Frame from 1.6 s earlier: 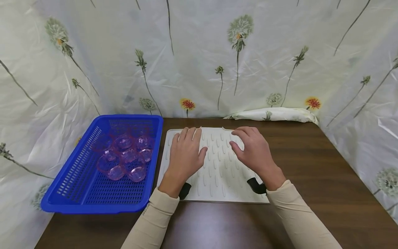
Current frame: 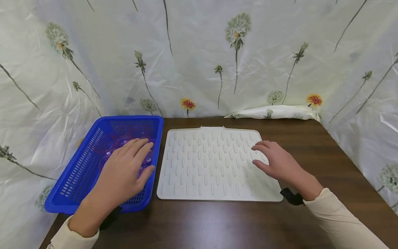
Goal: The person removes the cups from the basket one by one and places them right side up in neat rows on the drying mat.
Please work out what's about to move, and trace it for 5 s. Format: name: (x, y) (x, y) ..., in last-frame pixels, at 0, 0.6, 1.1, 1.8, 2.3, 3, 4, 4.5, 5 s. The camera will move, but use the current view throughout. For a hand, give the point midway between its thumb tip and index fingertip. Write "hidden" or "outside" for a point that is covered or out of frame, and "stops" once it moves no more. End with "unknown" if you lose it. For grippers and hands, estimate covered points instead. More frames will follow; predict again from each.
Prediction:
pink translucent cup: (114, 169) (114, 169) (114, 169) (114, 169) (114, 169) (113, 168) (108, 166) (112, 143) (130, 130)
left hand: (162, 154) (141, 158) (130, 156) (126, 160) (121, 160) (125, 164) (120, 160) (121, 137) (140, 123)
right hand: (258, 155) (272, 173) (274, 187) stops

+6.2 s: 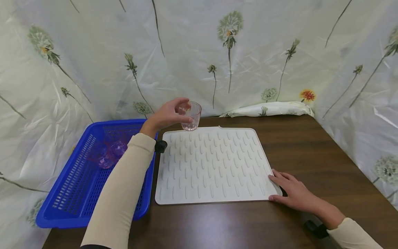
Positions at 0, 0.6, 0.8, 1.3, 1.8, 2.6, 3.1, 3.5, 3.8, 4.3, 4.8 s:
pink translucent cup: (190, 116) (203, 123) (211, 125) (225, 126) (237, 129) (241, 133) stops
left hand: (199, 111) (214, 118) (220, 121) (233, 123) (244, 126) (248, 130) (249, 129) (244, 126) (235, 116) (202, 118) (153, 140)

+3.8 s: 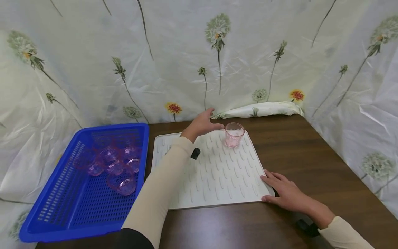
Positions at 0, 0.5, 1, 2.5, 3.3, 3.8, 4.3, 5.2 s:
pink translucent cup: (123, 183) (123, 183) (123, 183) (123, 182) (125, 181) (121, 181) (110, 160) (138, 137)
left hand: (226, 117) (193, 122) (143, 145) (135, 175) (138, 175) (133, 174) (123, 155) (152, 132)

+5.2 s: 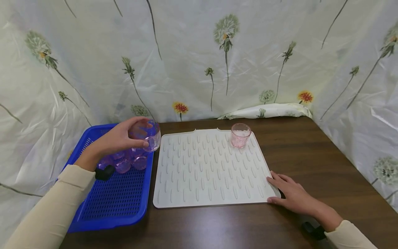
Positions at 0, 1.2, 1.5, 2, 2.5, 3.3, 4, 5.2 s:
pink translucent cup: (146, 136) (196, 122) (201, 126) (215, 132) (218, 135) stops
left hand: (160, 131) (205, 119) (210, 122) (223, 127) (227, 131) (226, 133) (220, 111) (145, 135)

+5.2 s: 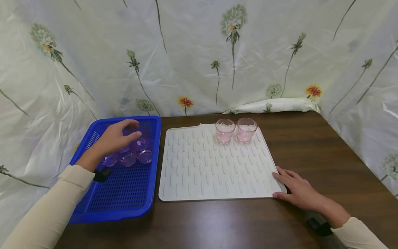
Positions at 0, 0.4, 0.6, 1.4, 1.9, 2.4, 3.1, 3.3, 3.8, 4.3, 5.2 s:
pink translucent cup: (108, 158) (108, 158) (108, 158) (108, 158) (105, 156) (104, 160) (119, 160) (119, 160) (122, 158) (122, 158) (140, 128)
left hand: (151, 129) (129, 133) (122, 135) (116, 148) (116, 150) (116, 154) (129, 154) (131, 155) (134, 153) (133, 153) (152, 125)

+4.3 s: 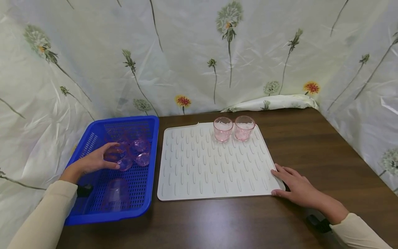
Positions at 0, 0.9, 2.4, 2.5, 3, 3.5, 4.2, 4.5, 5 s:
pink translucent cup: (120, 158) (137, 128) (197, 123) (198, 124) (197, 128) (200, 130) stops
left hand: (131, 153) (149, 125) (207, 119) (207, 120) (207, 125) (208, 127) (209, 128) (206, 125) (195, 130)

